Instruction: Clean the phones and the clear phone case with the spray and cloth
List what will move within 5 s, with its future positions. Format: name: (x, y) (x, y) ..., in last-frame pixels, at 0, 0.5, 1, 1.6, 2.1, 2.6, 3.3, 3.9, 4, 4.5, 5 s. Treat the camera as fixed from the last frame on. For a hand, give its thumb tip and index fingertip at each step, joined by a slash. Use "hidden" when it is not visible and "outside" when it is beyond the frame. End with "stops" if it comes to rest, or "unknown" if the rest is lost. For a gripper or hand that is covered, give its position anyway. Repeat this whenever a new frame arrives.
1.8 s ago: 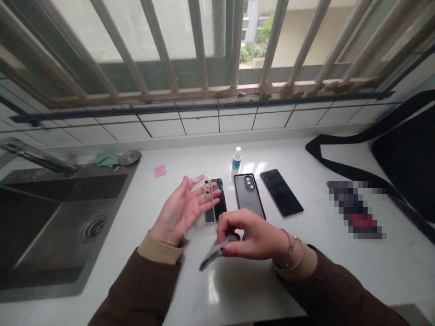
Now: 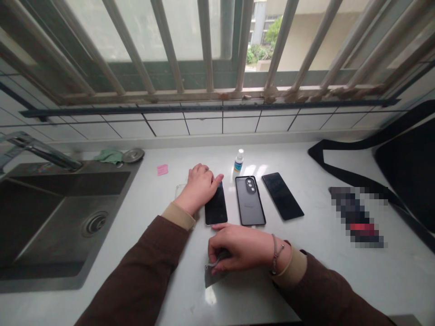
grey cleaning cloth: (214, 273) (215, 274) (215, 264) (215, 238) (230, 211) (227, 226) (217, 232) (227, 209) (236, 203) (218, 242) (233, 203)
pink-backed smartphone: (215, 203) (218, 204) (206, 197) (225, 207) (229, 230) (222, 210) (218, 207) (231, 222) (235, 230) (216, 208) (231, 221)
left hand: (222, 175)/(217, 182) (215, 194)/(227, 189) (185, 170)/(214, 174) (201, 185)/(223, 179) (220, 199)/(244, 215) (200, 186)/(229, 194) (203, 183)/(225, 190) (220, 193)/(236, 193) (225, 197)/(244, 205) (201, 190)/(226, 196) (220, 195)/(241, 201)
right hand: (213, 280)/(216, 266) (214, 281)/(216, 268) (218, 263)/(225, 250) (211, 234)/(218, 231) (234, 204)/(238, 212) (238, 215)/(240, 218) (211, 232)/(218, 227) (227, 202)/(233, 207) (235, 194)/(239, 199) (218, 244)/(224, 238) (237, 192)/(238, 195)

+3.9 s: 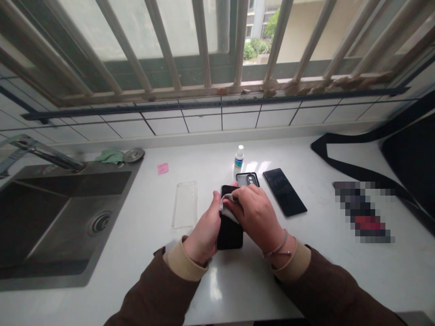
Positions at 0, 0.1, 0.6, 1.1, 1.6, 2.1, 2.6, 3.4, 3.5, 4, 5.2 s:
grey cleaning cloth: (227, 206) (236, 200) (218, 240) (234, 200) (231, 219) (232, 206) (237, 222) (249, 181) (246, 219) (237, 209) (233, 237)
pink-backed smartphone: (230, 219) (235, 227) (216, 205) (230, 218) (213, 202) (230, 219) (230, 213) (213, 203) (212, 201) (227, 223) (229, 203)
left hand: (220, 191)/(237, 190) (225, 194)/(245, 202) (201, 188)/(227, 193) (220, 192)/(242, 198) (200, 186)/(223, 188) (223, 193)/(243, 199) (214, 188)/(239, 188) (198, 183)/(222, 186) (196, 184)/(217, 185) (222, 192)/(245, 197) (236, 205)/(233, 191)
right hand: (227, 200)/(233, 204) (236, 191)/(240, 196) (218, 241)/(224, 236) (237, 189)/(239, 192) (238, 220)/(239, 217) (234, 194)/(236, 197) (246, 226)/(245, 222) (256, 193)/(256, 194) (257, 216)/(255, 212) (243, 197)/(244, 200) (245, 234)/(245, 227)

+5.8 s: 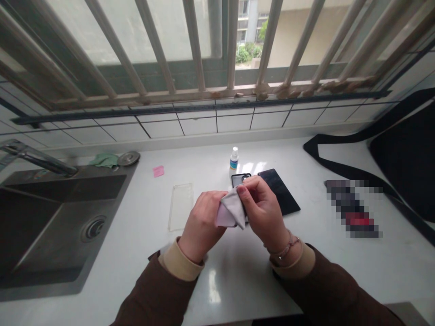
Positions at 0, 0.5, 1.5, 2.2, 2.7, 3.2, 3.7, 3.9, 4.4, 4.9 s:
grey cleaning cloth: (234, 207) (235, 216) (223, 210) (238, 204) (243, 197) (251, 206) (210, 228) (236, 205) (235, 212) (227, 215)
pink-backed smartphone: (225, 214) (213, 210) hidden (235, 228) (234, 228) (208, 200) (208, 204) (209, 206) (211, 208) (220, 217)
left hand: (228, 209)/(232, 199) (197, 186)/(221, 192) unknown
right hand: (238, 189)/(242, 195) (242, 206)/(240, 205) (229, 206)/(232, 206) (240, 187)/(244, 195) (238, 182)/(239, 189) (250, 190)/(246, 195) (217, 228)/(219, 225) (237, 193)/(240, 195) (241, 204)/(240, 205) (228, 207)/(229, 209)

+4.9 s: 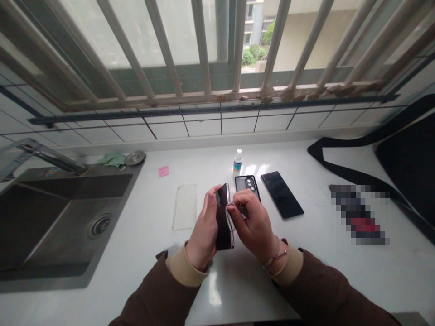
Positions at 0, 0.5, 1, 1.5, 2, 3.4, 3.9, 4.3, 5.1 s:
grey cleaning cloth: (231, 216) (207, 258) (237, 204) (216, 236) (239, 199) (231, 197) (233, 196) (233, 198) (225, 215)
pink-backed smartphone: (224, 217) (216, 218) (232, 230) (218, 212) (236, 225) (209, 210) (213, 211) stops
left hand: (213, 192)/(223, 187) (210, 192)/(235, 193) (230, 202)/(236, 196) (210, 191)/(229, 187) (229, 200)/(238, 196) (216, 199)/(205, 194) (223, 199)/(211, 195) (209, 198)/(199, 203) (203, 199)/(205, 207)
right hand: (232, 208)/(234, 210) (205, 263)/(206, 256) (241, 191)/(242, 195) (210, 234)/(217, 228) (241, 188)/(244, 191) (239, 194)/(240, 197) (241, 192)/(241, 195) (240, 188)/(241, 195) (227, 201)/(230, 210)

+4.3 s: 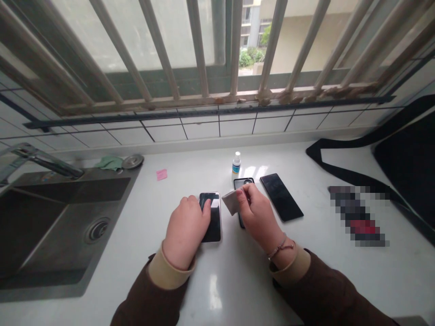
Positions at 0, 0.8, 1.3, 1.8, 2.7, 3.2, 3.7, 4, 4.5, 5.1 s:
grey cleaning cloth: (231, 202) (224, 220) (224, 215) (213, 294) (246, 195) (247, 198) (233, 202) (226, 210) (220, 236) (217, 244)
pink-backed smartphone: (211, 216) (211, 217) (212, 217) (212, 217) (212, 216) (200, 212) stops
black-rimmed translucent phone case: (245, 197) (245, 197) (245, 197) (245, 197) (245, 197) (247, 205) (229, 215) (222, 220) (212, 214) (215, 216)
left hand: (207, 201)/(197, 207) (201, 203)/(203, 211) (205, 199)/(200, 198) (210, 195)/(212, 186) (220, 212)/(213, 191) (211, 205)/(204, 188) unknown
right hand: (239, 192)/(239, 198) (225, 205)/(228, 214) (229, 202)/(231, 210) (208, 291)/(213, 283) (248, 190)/(251, 194) (252, 193)/(254, 194) (235, 190)/(238, 197) (230, 198)/(232, 203) (216, 236)/(220, 226) (215, 245)/(216, 240)

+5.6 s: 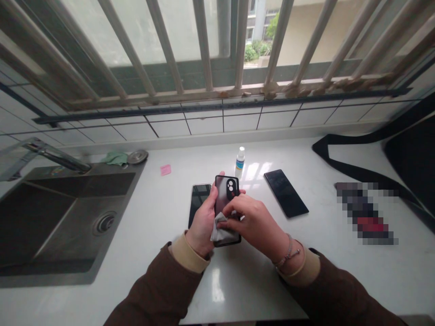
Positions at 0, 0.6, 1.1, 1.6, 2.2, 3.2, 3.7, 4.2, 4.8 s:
grey cleaning cloth: (222, 227) (240, 193) (244, 190) (234, 196) (225, 213) (241, 195) (228, 212) (223, 235) (226, 214)
black-rimmed translucent phone case: (228, 210) (236, 221) (236, 217) (233, 213) (224, 206) (239, 218) (218, 202) (219, 202) (227, 208)
left hand: (216, 186)/(226, 176) (233, 195)/(245, 188) (224, 191)/(230, 177) (223, 190)/(230, 177) (209, 183)/(223, 176) (231, 196)/(240, 183) (200, 190)/(206, 174) (201, 184)/(229, 187) (210, 185)/(226, 178)
right hand: (219, 226)/(227, 219) (241, 189)/(249, 196) (240, 187)/(251, 195) (235, 193)/(245, 198) (233, 211)/(241, 213) (246, 187)/(251, 191) (228, 207)/(237, 207) (218, 227)/(227, 227) (225, 208)/(233, 211)

